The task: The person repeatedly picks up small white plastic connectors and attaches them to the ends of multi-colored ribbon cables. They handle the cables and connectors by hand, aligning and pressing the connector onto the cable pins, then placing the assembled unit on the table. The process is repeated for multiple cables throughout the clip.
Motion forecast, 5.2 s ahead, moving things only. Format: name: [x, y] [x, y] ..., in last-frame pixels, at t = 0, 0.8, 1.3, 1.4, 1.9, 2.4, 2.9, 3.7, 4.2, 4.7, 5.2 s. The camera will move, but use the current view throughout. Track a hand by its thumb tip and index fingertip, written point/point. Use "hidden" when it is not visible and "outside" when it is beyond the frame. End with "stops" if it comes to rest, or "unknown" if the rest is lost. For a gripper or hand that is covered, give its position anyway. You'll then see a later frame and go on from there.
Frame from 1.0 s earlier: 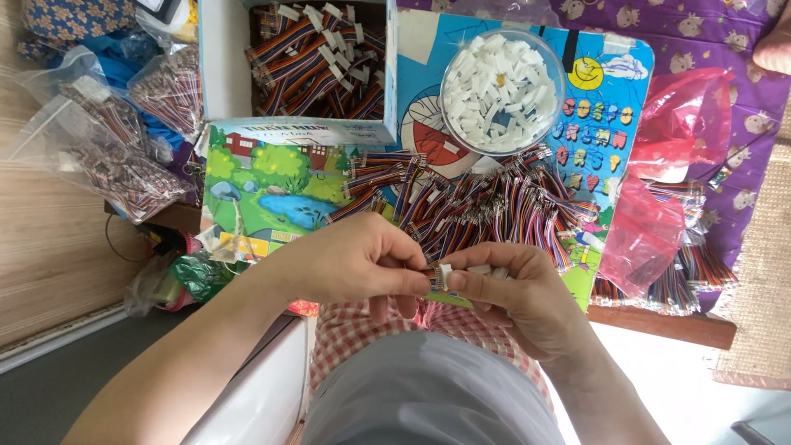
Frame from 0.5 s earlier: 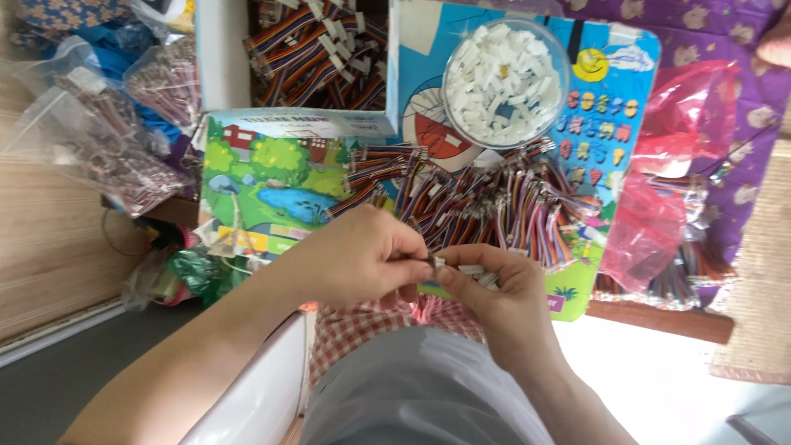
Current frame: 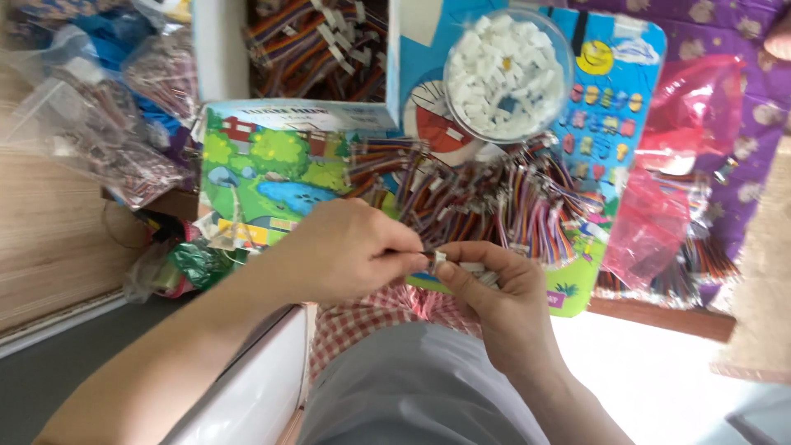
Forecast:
multi-colored ribbon cable: [424, 253] [399, 218] [382, 195] stops
multi-colored ribbon cable: hidden hidden [435, 202] [446, 205] [432, 240] [431, 243] [448, 247] [446, 245] [448, 251] [447, 254] [451, 271]
handful of white connectors: [481, 274] [528, 268] hidden hidden hidden hidden hidden [505, 276] [493, 271] [499, 282] [494, 265]
left hand: [426, 265]/[392, 283] [403, 208]/[398, 209] [407, 256]/[421, 219] [414, 264]/[432, 222] [445, 217]/[463, 212] [438, 217]/[462, 218] [465, 271]/[473, 279] [449, 252]/[458, 262] [455, 259]/[464, 270] [451, 264]/[458, 273] [450, 274]/[458, 285]
right hand: [440, 268]/[438, 262] [517, 224]/[499, 215] [420, 241]/[407, 244] [426, 245]/[412, 254] [434, 283]/[431, 297] [443, 289]/[465, 312] [462, 240]/[457, 243] [488, 251]/[465, 232] [479, 239]/[444, 224] [468, 242]/[455, 238] [462, 272]/[452, 256]

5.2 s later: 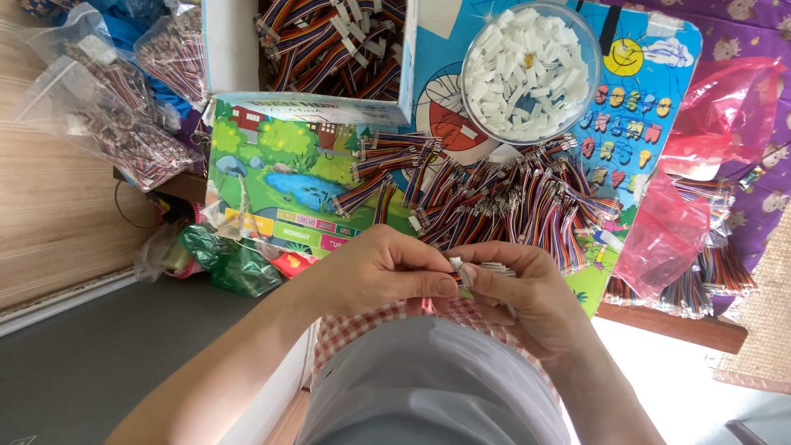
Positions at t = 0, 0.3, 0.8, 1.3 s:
left hand: [451, 284]/[459, 295] [447, 286]/[445, 298] [441, 278]/[442, 292] [440, 285]/[446, 287]

